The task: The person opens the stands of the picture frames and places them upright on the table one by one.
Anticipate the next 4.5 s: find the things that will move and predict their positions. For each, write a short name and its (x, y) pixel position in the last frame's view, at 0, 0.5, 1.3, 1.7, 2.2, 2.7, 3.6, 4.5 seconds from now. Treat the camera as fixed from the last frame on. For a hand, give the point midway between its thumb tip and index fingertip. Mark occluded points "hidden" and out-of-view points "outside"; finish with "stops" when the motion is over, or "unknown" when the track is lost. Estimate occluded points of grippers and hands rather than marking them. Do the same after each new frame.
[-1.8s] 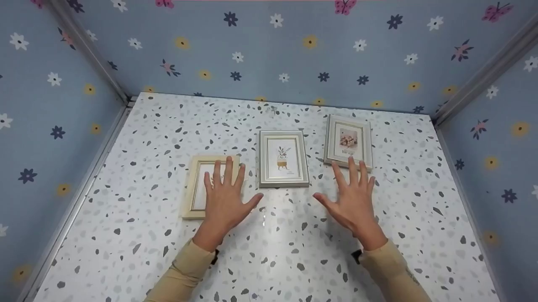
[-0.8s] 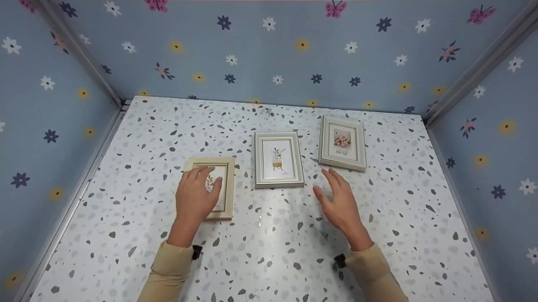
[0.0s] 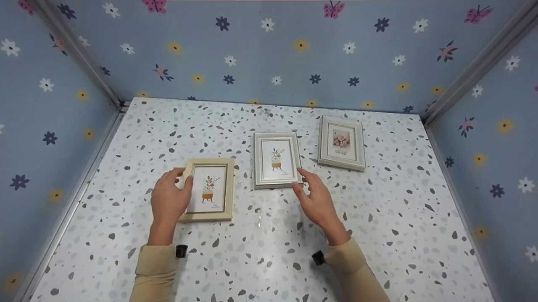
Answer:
beige wooden picture frame: (207, 189) (207, 189) (207, 189) (207, 189) (208, 189) (208, 189) (211, 192) (220, 193)
left hand: (182, 168) (177, 172) (181, 176) (183, 179) (181, 179) (180, 177) (183, 177) (191, 179)
right hand: (289, 172) (279, 172) (264, 177) (259, 178) (252, 181) (244, 185) (242, 187) (244, 184)

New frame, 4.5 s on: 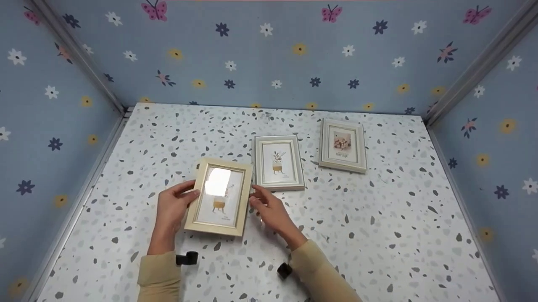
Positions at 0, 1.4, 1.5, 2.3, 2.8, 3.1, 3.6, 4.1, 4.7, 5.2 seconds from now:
beige wooden picture frame: (220, 196) (249, 197) (252, 197) (263, 195) (263, 194) (262, 195) (261, 197) (260, 201) stops
left hand: (192, 182) (219, 183) (222, 182) (235, 177) (235, 177) (235, 178) (236, 179) (240, 180) stops
right hand: (245, 187) (270, 181) (272, 181) (284, 182) (285, 184) (284, 186) (283, 184) (264, 195) (257, 203) (258, 203)

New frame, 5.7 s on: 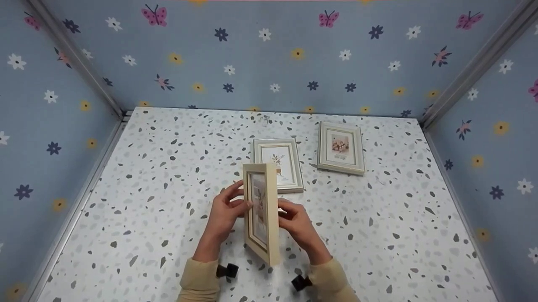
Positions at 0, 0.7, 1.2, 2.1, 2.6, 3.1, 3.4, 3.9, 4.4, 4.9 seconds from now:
beige wooden picture frame: (261, 210) (261, 214) (262, 215) (252, 208) (247, 206) (241, 205) (237, 204) (229, 197) (224, 188) (220, 179)
left hand: (243, 187) (243, 190) (240, 192) (229, 188) (220, 187) (211, 190) (207, 191) (197, 188) (191, 179) (185, 170)
right hand: (260, 205) (263, 208) (262, 209) (274, 200) (271, 201) (265, 198) (262, 195) (253, 187) (247, 177) (242, 170)

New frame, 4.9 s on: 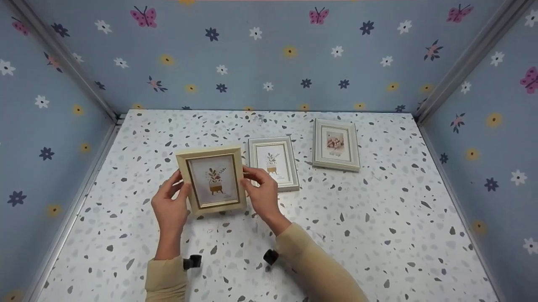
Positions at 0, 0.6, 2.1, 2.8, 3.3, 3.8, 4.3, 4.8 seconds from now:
left hand: (179, 172) (177, 163) (175, 173) (189, 178) (217, 176) (249, 175) (256, 168) (255, 164)
right hand: (236, 170) (231, 161) (235, 169) (252, 168) (267, 165) (281, 164) (290, 164) (292, 162)

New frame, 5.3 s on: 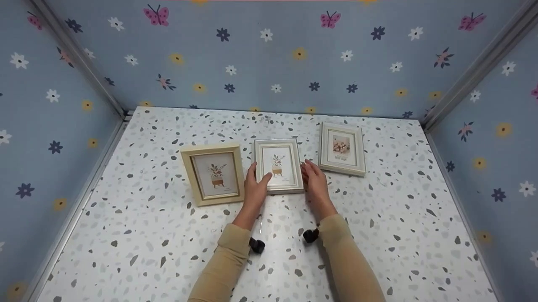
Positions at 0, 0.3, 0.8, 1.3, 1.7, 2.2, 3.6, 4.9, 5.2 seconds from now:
silver picture frame with plant print: (278, 166) (278, 166) (280, 165) (284, 162) (290, 161) (290, 163) (293, 171) (295, 177) (293, 179)
left hand: (256, 163) (256, 163) (257, 163) (259, 162) (262, 161) (263, 164) (264, 167) stops
right hand: (300, 158) (302, 158) (308, 158) (306, 161) (305, 163) (307, 165) (310, 169) (315, 178) (315, 180)

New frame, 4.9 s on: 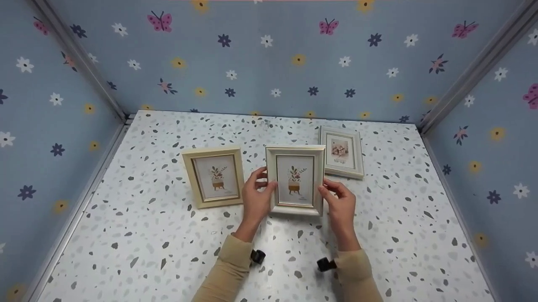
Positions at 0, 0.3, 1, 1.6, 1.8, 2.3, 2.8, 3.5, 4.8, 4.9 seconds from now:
silver picture frame with plant print: (295, 180) (293, 181) (291, 185) (292, 189) (293, 190) (294, 191) (290, 194) (298, 200) (292, 189) (293, 189)
left hand: (266, 170) (264, 171) (265, 172) (269, 173) (270, 173) (271, 174) (269, 177) (268, 181) (262, 176) (262, 176)
right hand: (314, 180) (314, 183) (309, 183) (294, 190) (293, 191) (292, 193) (295, 192) (300, 192) (316, 186) (315, 185)

